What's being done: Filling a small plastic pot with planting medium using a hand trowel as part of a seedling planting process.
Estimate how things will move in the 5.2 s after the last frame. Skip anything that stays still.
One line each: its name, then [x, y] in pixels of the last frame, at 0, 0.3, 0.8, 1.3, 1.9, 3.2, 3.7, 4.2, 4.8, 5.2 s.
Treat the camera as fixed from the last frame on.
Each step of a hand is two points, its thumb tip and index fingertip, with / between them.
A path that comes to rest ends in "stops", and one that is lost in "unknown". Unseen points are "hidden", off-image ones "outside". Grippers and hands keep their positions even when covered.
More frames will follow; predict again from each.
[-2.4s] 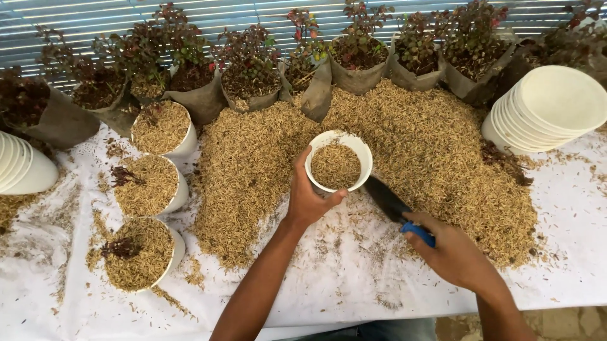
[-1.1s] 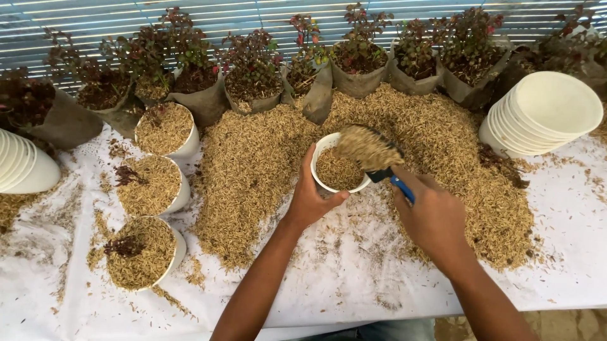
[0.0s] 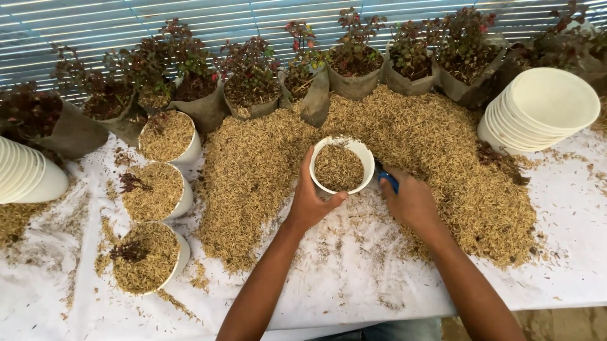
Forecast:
hand trowel with blue handle: [379, 169] [400, 167] [383, 163] [411, 129] [431, 163] [408, 162] [403, 161] [408, 168] [380, 164] [374, 140]
right hand: [375, 186]/[376, 173] [408, 190]/[408, 173] [391, 189]/[389, 167] [413, 153]/[404, 146] [413, 161]/[402, 151] [386, 165]/[381, 168] [389, 166]/[382, 168] [383, 170]/[378, 176] [362, 170]/[358, 176] [358, 146]/[352, 152]

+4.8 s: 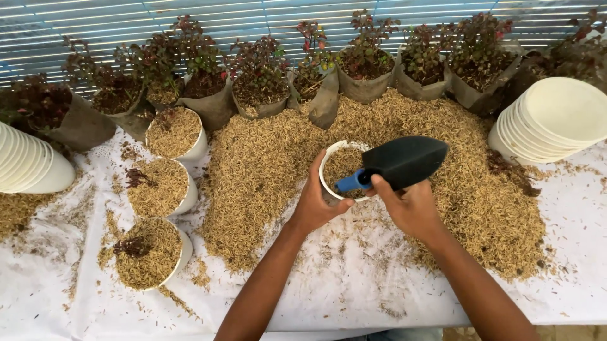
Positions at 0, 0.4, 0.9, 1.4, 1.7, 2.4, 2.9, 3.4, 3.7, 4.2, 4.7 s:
hand trowel with blue handle: [387, 169] [381, 144] [405, 144] [400, 158] [403, 164] [409, 154] [405, 168] [383, 161] [400, 153] [391, 166] [407, 160]
right hand: [369, 175]/[363, 180] [365, 149]/[359, 156] [383, 154]/[383, 165] [382, 165]/[388, 181] [381, 170]/[381, 190] [392, 162]/[393, 161] [382, 174]/[378, 176] [370, 165]/[366, 161] [385, 160]/[383, 156] [374, 171]/[366, 165] [389, 172]/[393, 170]

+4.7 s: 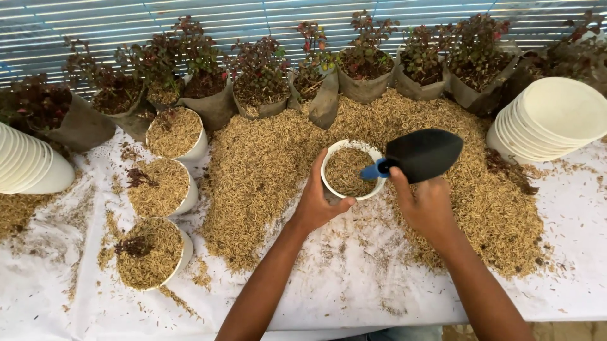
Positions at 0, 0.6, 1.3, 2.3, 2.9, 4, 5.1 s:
hand trowel with blue handle: [408, 160] [404, 147] [380, 164] [395, 148] [397, 159] [406, 156] [399, 160]
right hand: [390, 171]/[393, 170] [382, 151]/[377, 156] [365, 169]/[364, 178] [377, 153]/[373, 170] [384, 168]/[377, 178] [386, 163]/[381, 176] [386, 169]/[385, 171]

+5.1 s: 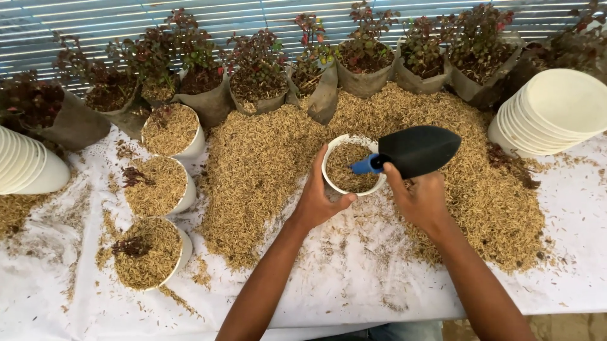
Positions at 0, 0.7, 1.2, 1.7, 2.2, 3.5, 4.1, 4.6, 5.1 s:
hand trowel with blue handle: [401, 155] [397, 152] [398, 156] [419, 150] [445, 156] [390, 193] stops
small seedling with dark red leaves: [509, 163] [509, 163] [509, 163] [509, 163] [509, 163] [509, 164] [509, 160] [498, 161] [509, 142]
left hand: [357, 198]/[326, 143] [358, 197]/[326, 143] [358, 197]/[326, 143] [358, 201]/[336, 159] [357, 201]/[329, 169] [351, 196]/[326, 164] stops
right hand: [387, 165]/[386, 167] [379, 157]/[384, 175] [384, 167]/[381, 166] [404, 157]/[393, 164] [451, 155]/[450, 139] [524, 174]/[527, 164] [524, 174]/[520, 165] [514, 171]/[507, 162] [495, 160]/[490, 158]

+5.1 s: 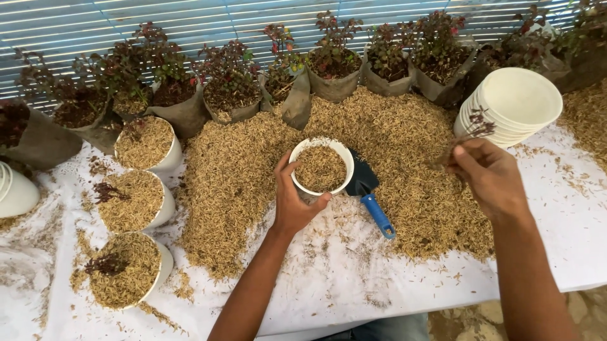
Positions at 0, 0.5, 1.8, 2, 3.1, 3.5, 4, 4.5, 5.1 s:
hand trowel with blue handle: [365, 189] [365, 189] [365, 189] [365, 189] [365, 190] [372, 190] [380, 196] [373, 174] [362, 158]
small seedling with dark red leaves: [469, 135] [343, 153] [321, 154] stops
left hand: [328, 196]/[300, 162] [319, 189]/[302, 160] [324, 167]/[320, 158] [322, 162]/[319, 155] [322, 162]/[318, 156] [324, 166]/[319, 158] [323, 164]/[319, 157] [319, 165]/[318, 158] [318, 167]/[319, 160]
right hand: [457, 153]/[453, 152] [339, 164]/[344, 159] [328, 164]/[326, 160] [327, 162]/[325, 157] [375, 208]/[378, 186] [371, 217]/[383, 203] [379, 217]/[389, 211] [377, 194]/[386, 185] [384, 179]/[381, 163]

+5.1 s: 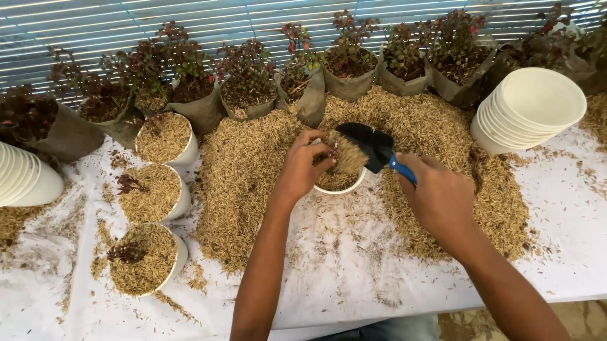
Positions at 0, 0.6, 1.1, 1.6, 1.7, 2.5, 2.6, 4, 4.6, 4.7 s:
hand trowel with blue handle: [377, 155] [386, 152] [375, 169] [386, 169] [374, 179] [405, 216] [403, 208] [419, 169] [406, 148] [392, 153]
small seedling with dark red leaves: [331, 152] [334, 150] [334, 149] [334, 147] [334, 148] [337, 149] [337, 149] [349, 148] stops
left hand: [332, 163]/[333, 157] [335, 164]/[336, 158] [337, 163]/[337, 157] [336, 162]/[335, 156] [338, 161]/[336, 159] [340, 165]/[337, 155] [339, 167]/[336, 155] [312, 159]/[312, 156] [342, 155]/[341, 134] [341, 160]/[342, 142]
right hand: [399, 177]/[396, 160] [416, 152]/[405, 153] [392, 173]/[399, 178] [407, 174]/[415, 182] [394, 184]/[408, 196] [422, 230]/[419, 225] [418, 224]/[415, 220] [442, 184]/[436, 165] [442, 149]/[425, 148] [416, 156]/[416, 159]

